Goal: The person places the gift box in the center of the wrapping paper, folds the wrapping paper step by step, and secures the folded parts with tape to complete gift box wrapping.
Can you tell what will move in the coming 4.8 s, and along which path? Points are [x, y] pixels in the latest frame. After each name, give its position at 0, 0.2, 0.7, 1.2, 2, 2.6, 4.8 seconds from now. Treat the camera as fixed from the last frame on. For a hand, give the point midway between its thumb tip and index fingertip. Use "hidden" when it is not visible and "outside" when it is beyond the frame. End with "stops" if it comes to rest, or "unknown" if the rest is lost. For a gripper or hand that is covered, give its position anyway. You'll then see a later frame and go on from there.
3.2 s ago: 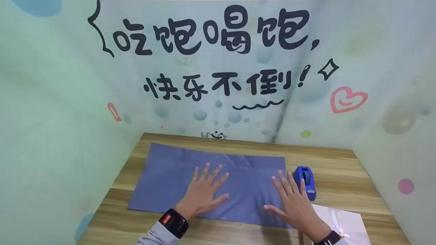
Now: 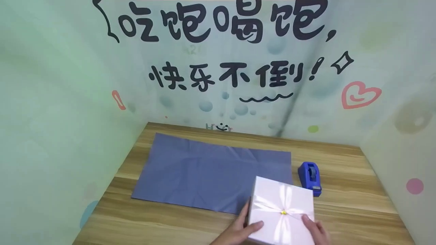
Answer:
pale pink gift box with ribbon: [283, 213] [275, 212] [254, 192] [223, 168] [221, 168] [221, 168] [256, 199]
blue wrapping paper: [216, 176] [216, 176] [216, 176] [216, 176] [216, 176] [217, 177] [252, 204]
left hand: [252, 201] [247, 200] [229, 185] [201, 162] [199, 162] [199, 161] [233, 193]
right hand: [303, 215] [295, 214] [294, 215] [303, 223] [305, 214] [299, 206] [344, 229]

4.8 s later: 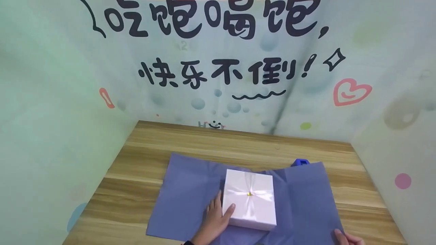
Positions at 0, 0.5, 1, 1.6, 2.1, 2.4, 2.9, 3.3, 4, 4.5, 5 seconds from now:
pale pink gift box with ribbon: [249, 197] [249, 197] [249, 197] [229, 192] stops
blue wrapping paper: [245, 203] [239, 203] [221, 201] [221, 202] [221, 202] [221, 201] [219, 202] [219, 202] [218, 202] [219, 202] [222, 200]
left hand: [226, 192] [262, 232] [259, 225] [231, 182] [228, 184] [227, 183] [185, 190] [158, 193] [159, 194] [156, 192] [169, 188]
right hand: [335, 225] [318, 214] [274, 214] [228, 221] [248, 201] [240, 196] [237, 199] stops

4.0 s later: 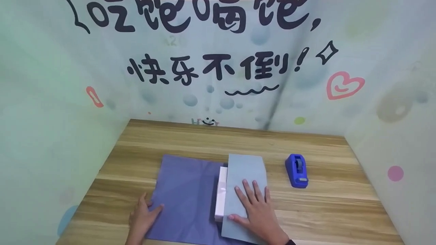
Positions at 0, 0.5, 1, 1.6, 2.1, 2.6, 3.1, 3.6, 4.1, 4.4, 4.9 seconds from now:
blue wrapping paper: [213, 199] [214, 200] [216, 197] [239, 195] [241, 194] [242, 198] stops
left hand: [152, 194] [149, 192] [162, 187] [229, 181] [245, 188] [250, 199] [250, 198] [244, 191] [250, 191] [255, 193] [255, 193]
right hand: [231, 197] [232, 197] [233, 196] [232, 196] [241, 197] [249, 196] [262, 193] [263, 194] [267, 191] [272, 189] [300, 172]

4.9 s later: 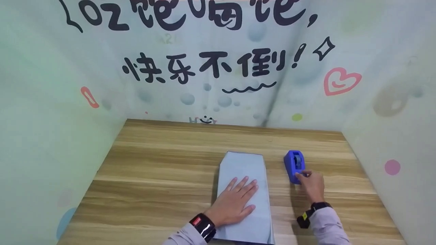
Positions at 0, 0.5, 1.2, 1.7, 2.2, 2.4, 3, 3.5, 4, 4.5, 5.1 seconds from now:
piece of clear tape: hidden hidden [301, 176] [302, 181] [304, 180] [304, 181] [276, 194] [265, 188] [265, 188] [263, 187] [261, 180]
right hand: [298, 169] [297, 164] [307, 168] [306, 174] [304, 174] [306, 175] [275, 176] [262, 176] [264, 180] [266, 184] [254, 201]

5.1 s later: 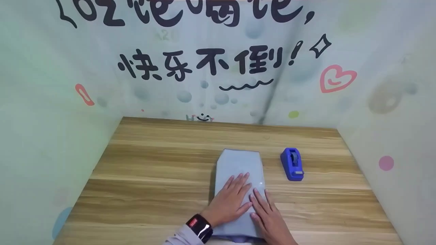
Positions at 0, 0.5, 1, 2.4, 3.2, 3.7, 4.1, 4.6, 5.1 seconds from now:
blue wrapping paper: [239, 194] [238, 188] [240, 172] stops
left hand: [250, 188] [234, 188] [236, 171] [249, 172] [252, 174] [249, 176] [249, 174] [248, 173] [245, 172]
right hand: [251, 197] [250, 192] [250, 174] [255, 177] [263, 191] [259, 191] [257, 194] [241, 218] [250, 170]

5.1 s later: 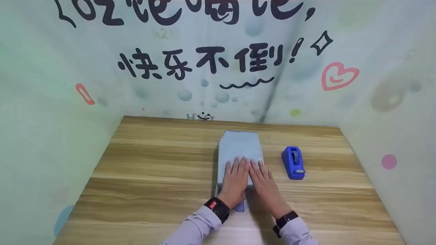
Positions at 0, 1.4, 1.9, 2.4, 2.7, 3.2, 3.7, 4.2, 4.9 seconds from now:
left hand: [245, 171] [230, 189] [222, 187] [234, 194] [234, 194] [234, 189] [235, 180] [239, 174] [239, 174]
right hand: [250, 169] [248, 173] [249, 172] [249, 172] [249, 172] [248, 182] [248, 179] [249, 175] [299, 164]

